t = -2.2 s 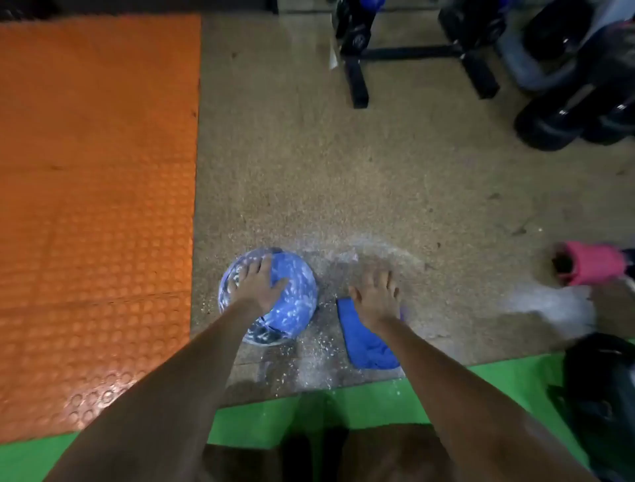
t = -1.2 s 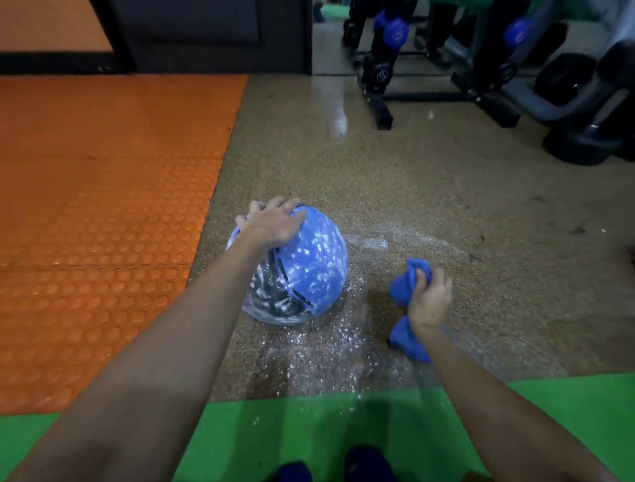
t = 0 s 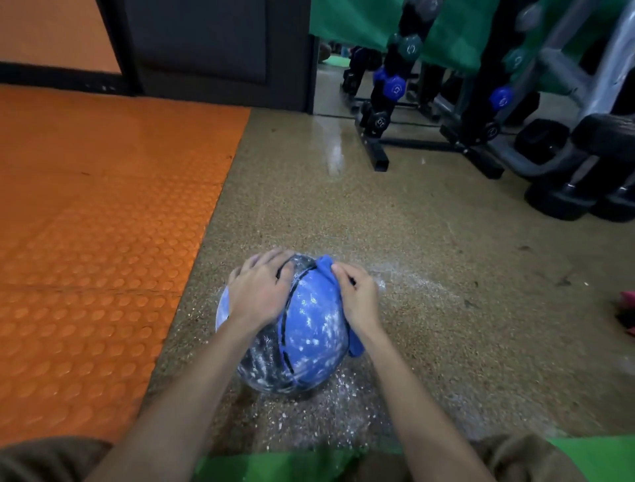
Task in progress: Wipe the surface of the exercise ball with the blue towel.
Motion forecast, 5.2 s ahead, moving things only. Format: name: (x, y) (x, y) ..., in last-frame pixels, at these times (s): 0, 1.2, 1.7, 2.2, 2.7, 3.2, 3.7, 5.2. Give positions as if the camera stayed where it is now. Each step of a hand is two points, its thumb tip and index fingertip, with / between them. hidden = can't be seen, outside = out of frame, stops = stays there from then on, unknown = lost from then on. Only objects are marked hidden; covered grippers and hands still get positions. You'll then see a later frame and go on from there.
blue towel: (342, 303) (321, 284) (302, 303) (326, 283) (319, 284) (326, 290) (344, 321) (316, 323)
left hand: (289, 260)/(294, 246) (284, 260)/(293, 249) (291, 258)/(297, 248) (291, 260)/(298, 247) (292, 263)/(302, 252) (276, 259)/(279, 256) (280, 274)/(271, 254) (283, 264)/(274, 252)
right hand: (334, 266)/(327, 261) (308, 282)/(308, 274) (290, 317)/(288, 307) (321, 266)/(321, 260) (309, 282)/(310, 279) (316, 281)/(316, 273) (329, 283)/(328, 274) (287, 320)/(285, 312)

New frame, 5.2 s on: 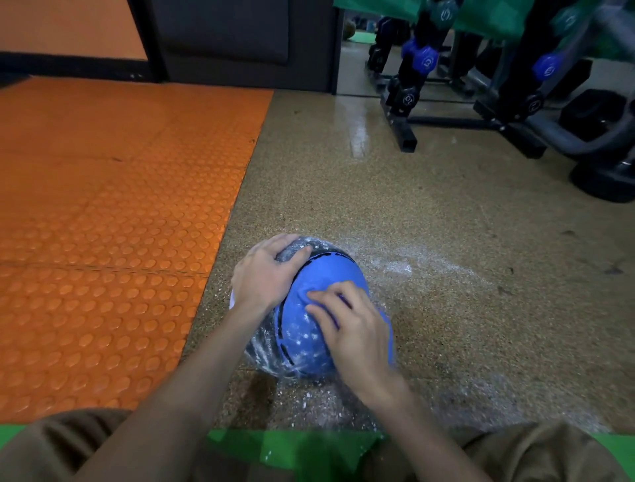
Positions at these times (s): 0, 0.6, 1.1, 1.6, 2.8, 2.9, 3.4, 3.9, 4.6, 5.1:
blue and black exercise ball: (300, 308) (307, 303) (310, 299) (309, 298) (307, 296) (307, 296) (309, 297) (307, 295) stops
blue towel: (342, 301) (365, 261) (403, 319) (349, 310) (377, 282) (350, 289) (380, 309) (372, 284) (354, 295) (345, 288)
left hand: (307, 243)/(298, 232) (321, 233)/(306, 224) (323, 225)/(306, 217) (322, 224)/(306, 218) (318, 223)/(303, 219) (317, 222)/(303, 219) (317, 222)/(304, 219) (315, 220)/(300, 218) (315, 221)/(300, 218) (308, 220)/(296, 221)
right hand: (312, 299)/(310, 291) (358, 250)/(359, 243) (327, 273)/(326, 267) (321, 313)/(320, 301) (366, 260)/(365, 258) (338, 278)/(337, 273) (366, 262)/(365, 257) (360, 249)/(362, 245) (340, 286)/(342, 282) (331, 277)/(333, 274)

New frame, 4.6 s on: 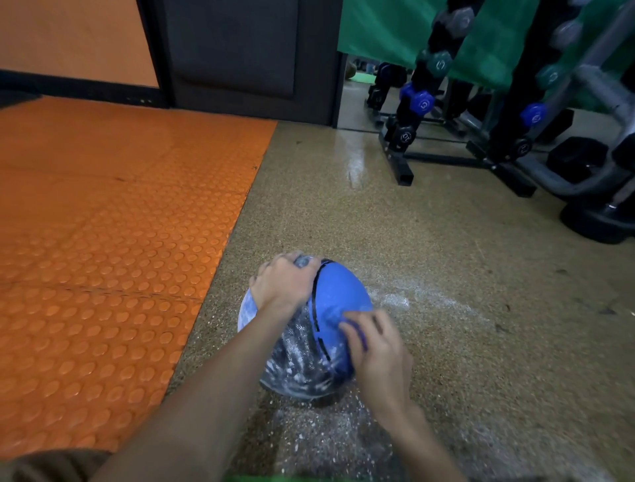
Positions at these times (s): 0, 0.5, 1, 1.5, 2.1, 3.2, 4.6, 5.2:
blue and black exercise ball: (306, 327) (302, 325) (303, 328) (302, 329) (302, 329) (284, 350) (273, 332) (293, 315)
blue towel: (353, 331) (345, 323) (376, 356) (375, 324) (359, 347) (333, 332) (337, 303) (338, 318)
left hand: (316, 253)/(300, 248) (309, 251)/(296, 251) (309, 249)/(293, 249) (310, 251)/(294, 249) (309, 252)/(293, 249) (264, 288)/(262, 279) (258, 271)/(254, 261) (293, 242)/(281, 240)
right hand: (339, 322)/(342, 317) (331, 312)/(333, 308) (377, 294)/(376, 295) (367, 302)/(367, 300) (344, 304)/(344, 300) (321, 318)/(319, 312) (329, 284)/(330, 279) (317, 317)/(317, 310)

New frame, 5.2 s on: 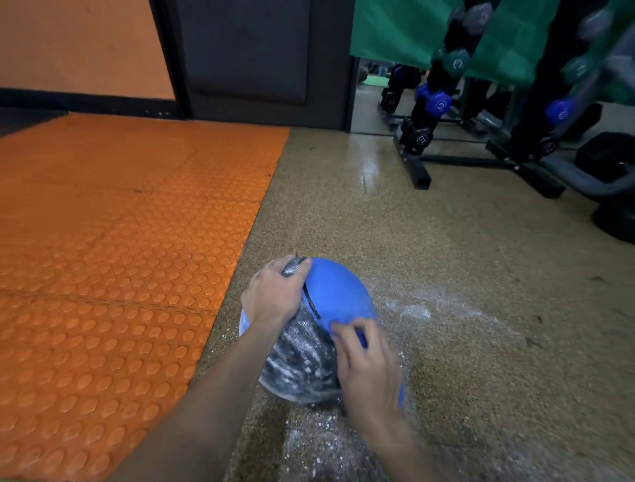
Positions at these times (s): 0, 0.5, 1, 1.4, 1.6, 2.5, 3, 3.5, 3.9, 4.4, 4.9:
blue and black exercise ball: (309, 330) (306, 326) (303, 328) (303, 330) (303, 331) (298, 333) (302, 336) (304, 333) (305, 335) (307, 339) (303, 355)
blue towel: (357, 336) (366, 358) (365, 376) (369, 370) (353, 330) (362, 352) (368, 306) (361, 306) (346, 324) (380, 352) (380, 339)
left hand: (308, 254)/(295, 252) (301, 247)/(288, 249) (291, 251)/(277, 252) (290, 257)/(274, 254) (290, 259)/(276, 255) (286, 265)/(270, 260) (289, 266)/(276, 260) (297, 265)/(282, 259) (297, 267)/(282, 259) (303, 272)/(285, 262) (298, 304)/(283, 277)
right hand: (334, 334)/(334, 327) (355, 340)/(353, 339) (367, 328)/(365, 330) (371, 319)/(368, 321) (343, 315)/(340, 316) (370, 298)/(371, 296) (359, 291)/(360, 289) (355, 290)/(355, 284) (337, 318)/(337, 314) (373, 295)/(372, 291) (378, 306)/(378, 300)

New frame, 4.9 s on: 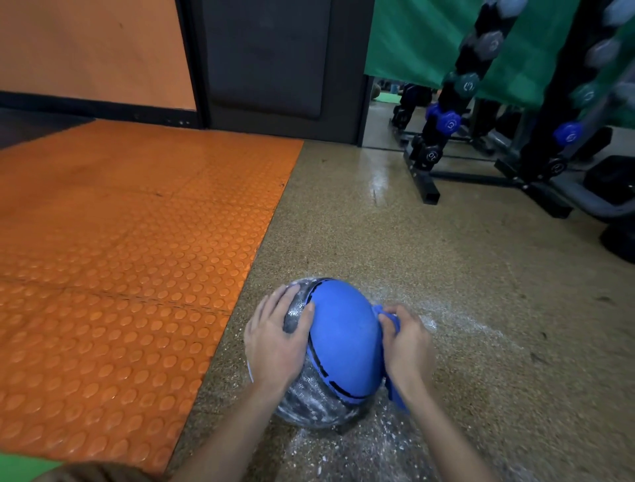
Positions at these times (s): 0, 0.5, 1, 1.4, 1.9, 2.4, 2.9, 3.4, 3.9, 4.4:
blue and black exercise ball: (316, 353) (287, 367) (280, 361) (280, 360) (284, 355) (286, 351) (282, 350) (286, 348) (287, 347) (292, 352)
blue towel: (388, 343) (343, 340) (352, 333) (355, 356) (346, 334) (309, 358) (338, 362) (360, 364) (360, 362) (342, 358)
left hand: (314, 304)/(300, 279) (286, 296)/(270, 289) (269, 293)/(258, 281) (272, 292)/(258, 282) (285, 284)/(269, 274) (286, 280)/(270, 273) (274, 278)/(263, 273) (278, 277)/(262, 271) (282, 276)/(269, 272) (289, 281)/(278, 271)
right hand: (387, 312)/(387, 306) (339, 336)/(340, 333) (345, 304)/(342, 298) (352, 311)/(349, 309) (337, 321)/(334, 318) (300, 352)/(298, 348) (326, 342)/(325, 342) (360, 305)/(358, 309) (358, 312)/(356, 314) (331, 343)/(327, 339)

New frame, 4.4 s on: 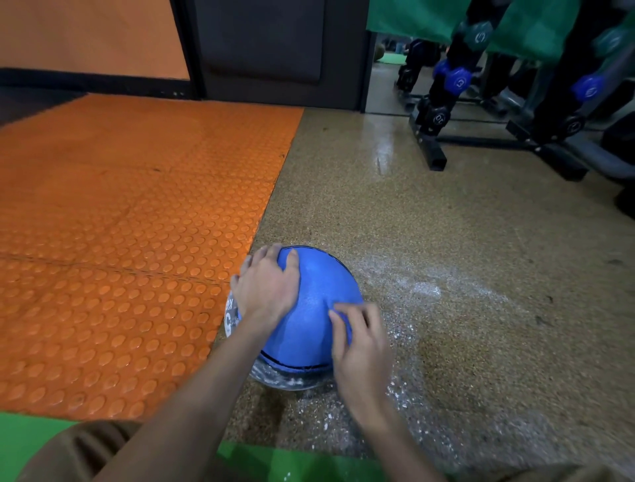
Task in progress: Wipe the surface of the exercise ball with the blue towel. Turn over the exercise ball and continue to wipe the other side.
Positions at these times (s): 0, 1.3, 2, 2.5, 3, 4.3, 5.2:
blue and black exercise ball: (295, 318) (298, 342) (304, 323) (303, 328) (301, 329) (308, 334) (321, 342)
blue towel: (343, 322) (377, 334) (362, 320) (371, 315) (365, 303) (381, 323) (368, 300)
left hand: (289, 249)/(278, 240) (294, 302)/(302, 267) (301, 255)/(310, 246) (301, 262)/(314, 248) (295, 265)/(291, 245) (305, 277)/(301, 254) (333, 294)/(330, 263)
right hand: (332, 308)/(329, 304) (362, 320)/(358, 305) (358, 309)/(352, 304) (369, 297)/(364, 295) (363, 287)/(358, 283) (370, 281)/(366, 280) (358, 288)/(361, 282)

